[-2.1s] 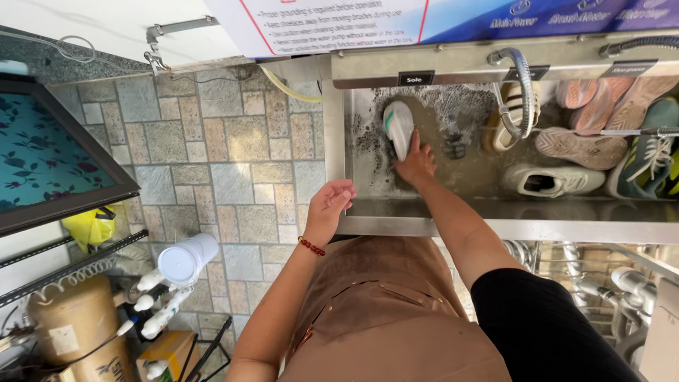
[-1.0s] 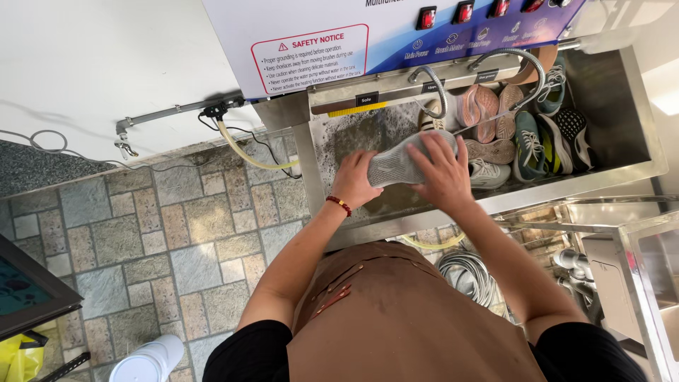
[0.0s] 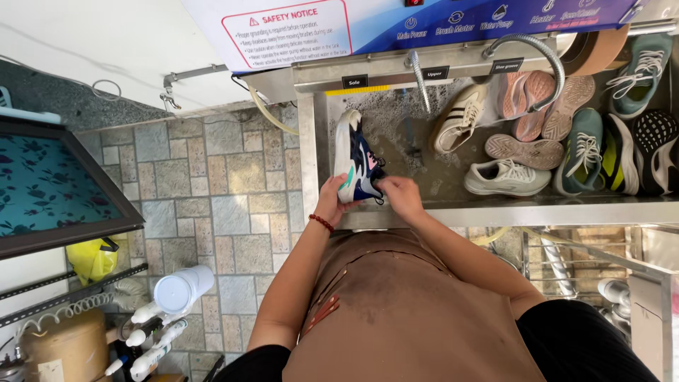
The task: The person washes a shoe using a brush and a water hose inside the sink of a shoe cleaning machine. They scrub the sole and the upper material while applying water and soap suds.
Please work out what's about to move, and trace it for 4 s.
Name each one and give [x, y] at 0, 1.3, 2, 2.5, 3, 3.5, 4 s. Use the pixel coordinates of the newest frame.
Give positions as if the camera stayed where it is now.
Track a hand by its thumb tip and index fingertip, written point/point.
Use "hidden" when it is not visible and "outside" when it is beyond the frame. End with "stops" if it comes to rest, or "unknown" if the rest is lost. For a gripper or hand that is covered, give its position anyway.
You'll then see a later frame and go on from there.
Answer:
navy and white sneaker with gray sole: [356, 159] [348, 117] [356, 114] [350, 116] [358, 106] [359, 110] [348, 109]
left hand: [343, 175]/[349, 175] [337, 95]/[353, 95] [339, 97]/[358, 99] [336, 94]/[358, 96] [341, 95]/[358, 98] [338, 87]/[353, 89] [336, 94]/[354, 96]
right hand: [385, 184]/[382, 187] [317, 134]/[358, 110] [326, 115]/[367, 93] [325, 132]/[368, 108] [326, 102]/[367, 85] [331, 86]/[371, 77] [320, 113]/[362, 92]

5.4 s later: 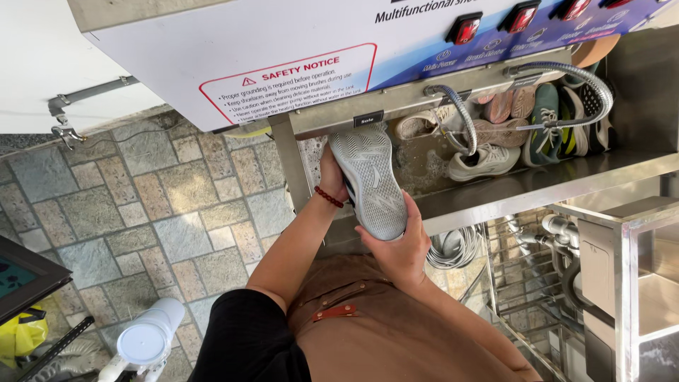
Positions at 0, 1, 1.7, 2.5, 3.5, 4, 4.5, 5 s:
navy and white sneaker with gray sole: [370, 180] [371, 167] [367, 181] [368, 173] [363, 163] [367, 172] [365, 183] [365, 169]
left hand: [332, 136]/[363, 133] [351, 144]/[355, 126] [383, 173]/[353, 136] [382, 145]/[363, 131] [372, 133]/[367, 133] [374, 151]/[359, 125] [375, 171]/[356, 136] [368, 146]/[354, 129]
right hand: [360, 229]/[407, 191] [358, 215]/[393, 183] [376, 208]/[365, 188] [375, 188]/[367, 183] [369, 167]/[362, 173] [372, 184]/[370, 178] [371, 207]/[376, 186] [373, 177]/[373, 176]

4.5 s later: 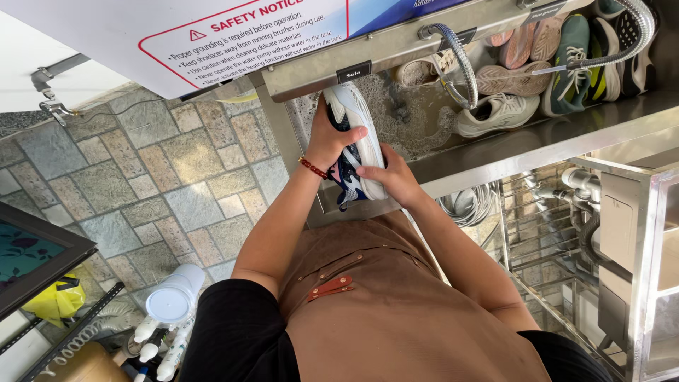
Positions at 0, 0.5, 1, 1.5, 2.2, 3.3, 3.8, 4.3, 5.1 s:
navy and white sneaker with gray sole: [354, 145] [356, 129] [350, 123] [353, 118] [346, 106] [369, 99] [370, 100] [375, 104] [353, 127]
left hand: [364, 131]/[343, 91] [358, 101]/[344, 82] [348, 92]/[343, 91] [336, 111]/[335, 87] [321, 89]/[322, 79] [324, 86]/[326, 77] [328, 84]/[329, 74] [341, 99]/[343, 85] [324, 115]/[334, 105]
right hand: [361, 171]/[369, 148] [362, 138]/[365, 137] [354, 111]/[356, 128] [350, 152]/[386, 119] [333, 127]/[370, 92] [367, 98]/[395, 67] [365, 91]/[403, 67] [377, 117]/[418, 86] [440, 107]/[465, 80]

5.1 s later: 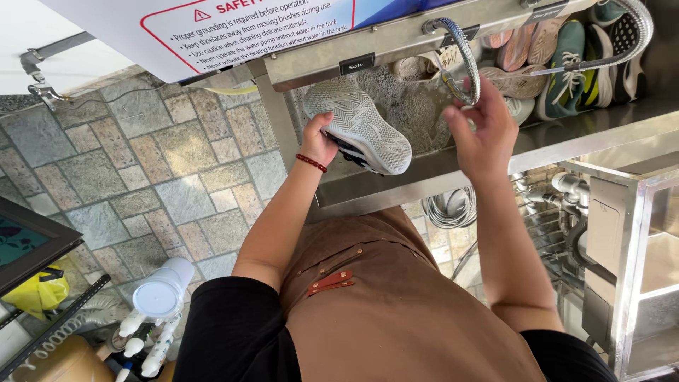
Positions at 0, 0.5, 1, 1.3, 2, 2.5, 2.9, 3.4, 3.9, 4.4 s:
navy and white sneaker with gray sole: [356, 127] [362, 113] [362, 113] [361, 105] [360, 98] [350, 114] [354, 114] [356, 105] [357, 120] [357, 123]
flexible metal hose with brass nozzle: [470, 62] [472, 63] [459, 80] stops
left hand: [329, 114]/[338, 105] [330, 97]/[340, 89] [315, 77]/[334, 69] [315, 63]/[333, 57] [307, 75]/[322, 70] [300, 83]/[322, 77] [303, 82]/[328, 76] [307, 71]/[322, 66] [313, 78]/[337, 76] [307, 84]/[334, 78]
right hand: [450, 109]/[474, 83] [426, 96]/[413, 121] [382, 140]/[396, 107] [353, 145]/[396, 98] [342, 109]/[381, 77] [338, 136]/[377, 98] [344, 138]/[386, 100] [340, 115]/[380, 81] [345, 148]/[387, 110] [349, 155]/[390, 119]

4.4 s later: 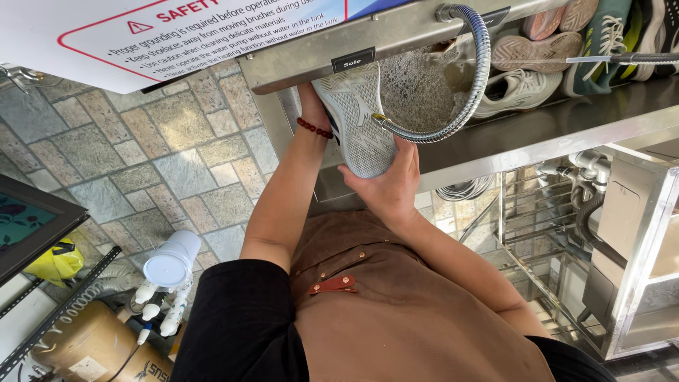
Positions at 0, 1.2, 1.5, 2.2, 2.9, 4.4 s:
navy and white sneaker with gray sole: [356, 119] [399, 139] [409, 133] [366, 124] [333, 89] [330, 96]
left hand: [298, 65]/[331, 54] [368, 156]/[358, 111] [364, 160]/[351, 114] [362, 170]/[333, 126] [299, 35]/[320, 24] [299, 51]/[325, 48]
right hand: [344, 166]/[394, 127] [438, 171]/[454, 118] [462, 165]/[475, 97] [382, 137]/[369, 111] [357, 86]/[348, 52] [358, 104]/[348, 63]

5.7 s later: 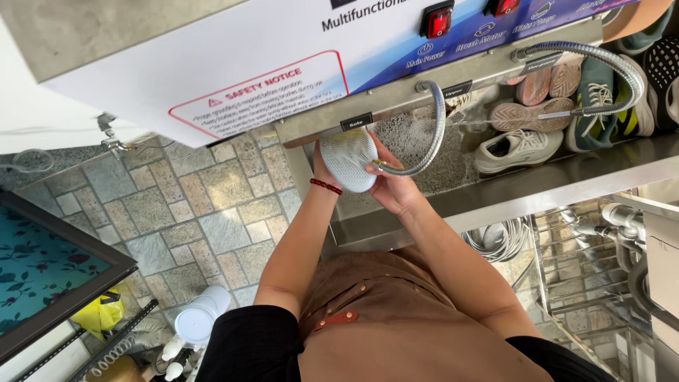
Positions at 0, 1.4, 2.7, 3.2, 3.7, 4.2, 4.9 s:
navy and white sneaker with gray sole: [348, 156] [369, 199] [367, 154] [364, 155] [360, 156] [357, 156] [366, 163]
left hand: [324, 133]/[343, 126] [363, 193]/[349, 166] [310, 122]/[320, 114] [321, 125]/[327, 120] [354, 172]/[347, 162] [334, 158]/[322, 149] [331, 150]/[333, 135]
right hand: [368, 168]/[364, 130] [397, 157]/[367, 157] [370, 160]/[379, 125] [363, 149]/[371, 142] [345, 140]/[354, 124] [375, 148]/[358, 133] [369, 206]/[403, 158]

